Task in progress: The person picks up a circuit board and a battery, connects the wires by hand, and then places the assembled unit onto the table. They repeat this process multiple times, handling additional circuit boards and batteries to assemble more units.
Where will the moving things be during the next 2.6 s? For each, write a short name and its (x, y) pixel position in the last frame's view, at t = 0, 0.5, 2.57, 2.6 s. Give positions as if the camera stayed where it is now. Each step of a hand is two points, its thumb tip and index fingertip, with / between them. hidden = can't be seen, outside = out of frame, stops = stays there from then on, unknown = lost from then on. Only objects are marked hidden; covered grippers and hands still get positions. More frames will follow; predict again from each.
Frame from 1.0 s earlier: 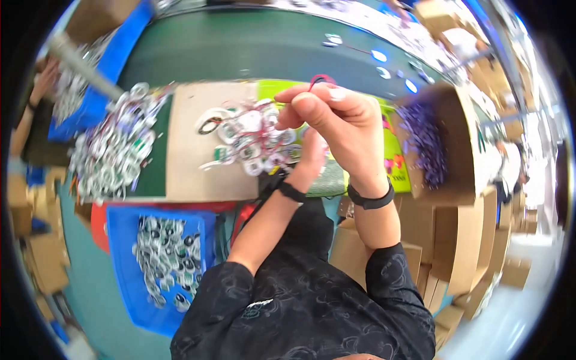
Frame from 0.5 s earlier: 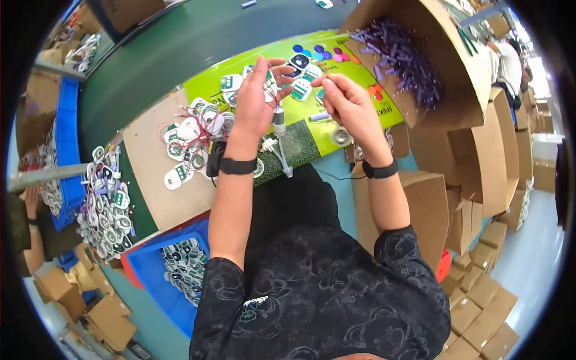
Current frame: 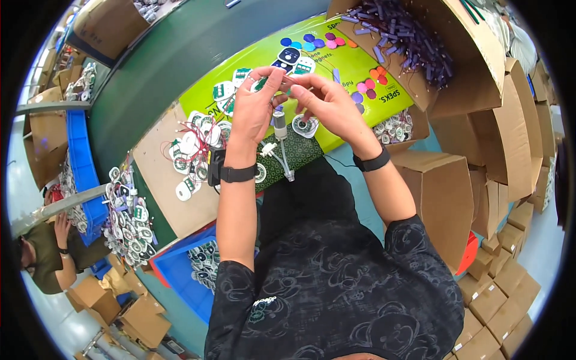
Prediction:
white and green circuit board: (260, 85) (258, 87) (260, 101) (260, 102)
left hand: (275, 72)/(280, 73) (276, 71)/(280, 68) (254, 100)/(252, 90) (254, 100)/(253, 90)
right hand: (294, 87)/(287, 90) (292, 75)/(287, 77) (269, 99)/(272, 96) (269, 99)/(272, 96)

